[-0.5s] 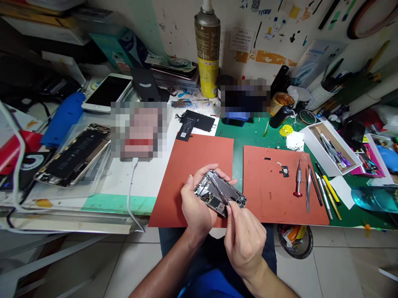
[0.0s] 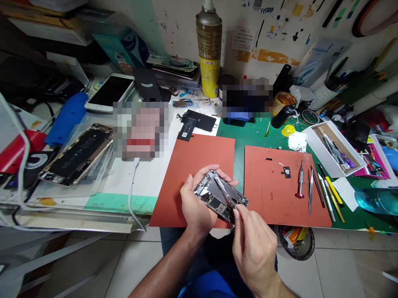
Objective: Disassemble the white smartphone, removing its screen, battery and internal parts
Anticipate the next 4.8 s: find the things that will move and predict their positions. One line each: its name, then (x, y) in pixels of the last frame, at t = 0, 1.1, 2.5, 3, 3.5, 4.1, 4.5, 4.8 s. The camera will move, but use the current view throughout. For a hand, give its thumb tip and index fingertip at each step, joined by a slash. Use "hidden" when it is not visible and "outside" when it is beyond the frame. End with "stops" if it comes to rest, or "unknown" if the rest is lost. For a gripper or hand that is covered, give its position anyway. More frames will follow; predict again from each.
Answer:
opened smartphone chassis: (220, 195) (246, 265) (230, 202) (211, 196) (213, 200) (218, 201) stops
metal pry tool: (225, 193) (267, 207) (259, 186) (288, 151) (272, 160) (277, 165) (276, 167) (274, 164)
left hand: (192, 171)/(217, 169) (223, 184)/(238, 204) (219, 178)/(232, 169) (209, 169)/(217, 158) (210, 170)/(220, 160) (211, 173)/(234, 177) (213, 173)/(236, 178) (211, 174)/(228, 169)
right hand: (238, 216)/(236, 207) (259, 224)/(248, 242) (250, 188)/(243, 183) (276, 150)/(265, 159) (248, 163)/(247, 165) (246, 164)/(247, 171) stops

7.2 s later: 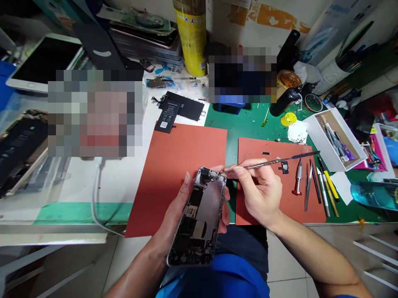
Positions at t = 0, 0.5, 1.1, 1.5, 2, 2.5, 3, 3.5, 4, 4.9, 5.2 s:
opened smartphone chassis: (200, 217) (201, 217) (201, 217) (202, 216) (204, 216) (204, 216) (204, 215) (204, 215) (203, 215) (206, 206) (208, 214)
metal pry tool: (270, 162) (269, 164) (268, 163) (266, 162) (266, 162) (269, 164) (268, 161) (268, 161) (268, 160) (273, 202) (237, 195)
left hand: (190, 172)/(223, 171) (190, 171)/(223, 169) (193, 172)/(224, 175) (195, 170)/(228, 179) (200, 171)/(229, 180) (201, 171)/(229, 178) (203, 171)/(227, 175) (203, 171)/(229, 179) (201, 170)/(230, 178) (192, 173)/(215, 162) (189, 184)/(211, 164)
right hand: (236, 168)/(239, 172) (235, 169)/(237, 175) (234, 169)/(235, 175) (235, 168)/(236, 175) (236, 167)/(238, 175) (237, 168)/(238, 178) (239, 167)/(240, 175) (237, 167)/(240, 178) (238, 166)/(241, 175) (262, 211)/(244, 220) (237, 218)/(223, 219)

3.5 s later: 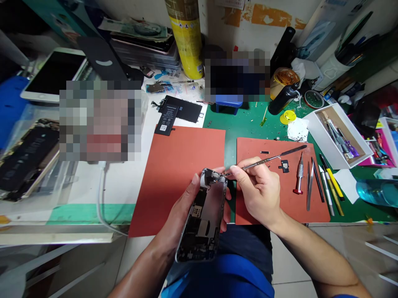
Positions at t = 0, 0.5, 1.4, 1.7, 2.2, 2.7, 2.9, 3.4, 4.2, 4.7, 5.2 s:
opened smartphone chassis: (203, 215) (201, 215) (204, 206) (206, 214) (207, 211) stops
metal pry tool: (264, 161) (264, 159) (268, 201) (234, 194) (220, 206) (220, 203) (221, 204) (220, 203) (224, 203) (224, 200) (224, 199)
left hand: (200, 172)/(228, 179) (198, 171)/(229, 178) (190, 174)/(214, 163) (185, 184)/(208, 165) (181, 184)/(208, 171) (181, 181)/(206, 167) (180, 181)/(205, 169) (187, 182)/(207, 171) (206, 186)/(206, 170) stops
right hand: (233, 167)/(237, 178) (234, 166)/(237, 175) (257, 210)/(240, 219) (233, 218)/(220, 219) (229, 218)/(226, 230) (230, 211)/(226, 224) (231, 211)/(224, 225) (230, 208)/(221, 220) (236, 212)/(227, 221) (234, 210)/(226, 221) (235, 208)/(226, 217)

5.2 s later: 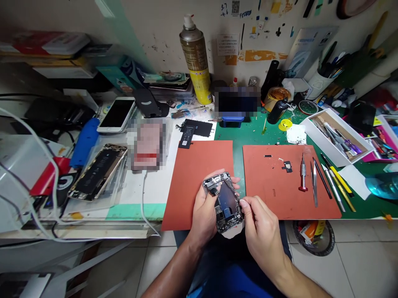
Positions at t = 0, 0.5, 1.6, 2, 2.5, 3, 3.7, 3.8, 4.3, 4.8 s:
metal pry tool: (236, 195) (236, 196) (219, 198) (219, 202) (219, 204) (263, 203) (257, 207) (255, 207) (286, 190) (285, 175)
small black flex cable component: (211, 184) (212, 183) (218, 183) (217, 182) (218, 182) (268, 179) (269, 188) (268, 188) (283, 193) (282, 180)
left hand: (222, 181)/(220, 171) (224, 182)/(220, 173) (226, 185)/(223, 172) (225, 181)/(224, 173) (224, 181)/(223, 173) (211, 179)/(221, 168) (211, 176)/(221, 169) (211, 176)/(221, 169) (210, 179)/(219, 168) (206, 175)/(221, 167)
right hand: (245, 202)/(239, 211) (246, 204)/(241, 212) (235, 189)/(229, 178) (233, 192)/(226, 180) (234, 193)/(227, 182) (280, 195)/(269, 184) (267, 204)/(262, 193) (268, 204)/(262, 195) (296, 196)/(289, 195) (296, 176)/(288, 172)

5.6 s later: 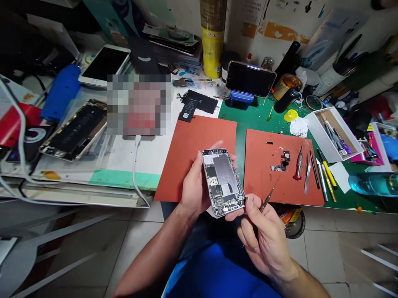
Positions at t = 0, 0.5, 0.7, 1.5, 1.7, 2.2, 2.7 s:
opened smartphone chassis: (223, 182) (221, 182) (216, 184) (222, 190) (223, 190) (222, 193) (218, 189)
metal pry tool: (266, 201) (267, 201) (258, 209) (259, 214) (263, 210) (257, 158) (255, 170)
left hand: (201, 149)/(223, 141) (202, 148)/(223, 142) (206, 150)/(221, 145) (216, 158)/(226, 156) (200, 158)/(223, 159) (218, 176)/(228, 180) (215, 183)/(221, 182)
right hand: (247, 197)/(243, 217) (246, 195)/(238, 216) (237, 202)/(229, 220) (240, 210)/(230, 223) (245, 207)/(238, 219) (245, 160)/(257, 179) (235, 177)/(231, 190)

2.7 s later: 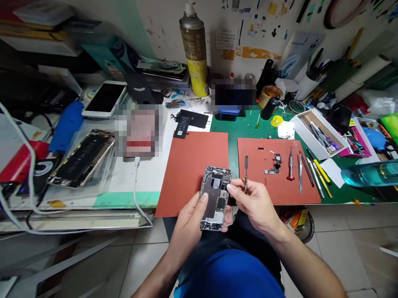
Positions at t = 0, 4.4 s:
opened smartphone chassis: (215, 199) (209, 183)
silver screwdriver with red cap: (290, 165) (252, 163)
left hand: (211, 194)/(219, 191) (210, 210)/(208, 202)
right hand: (228, 185)/(227, 198) (251, 160)/(254, 161)

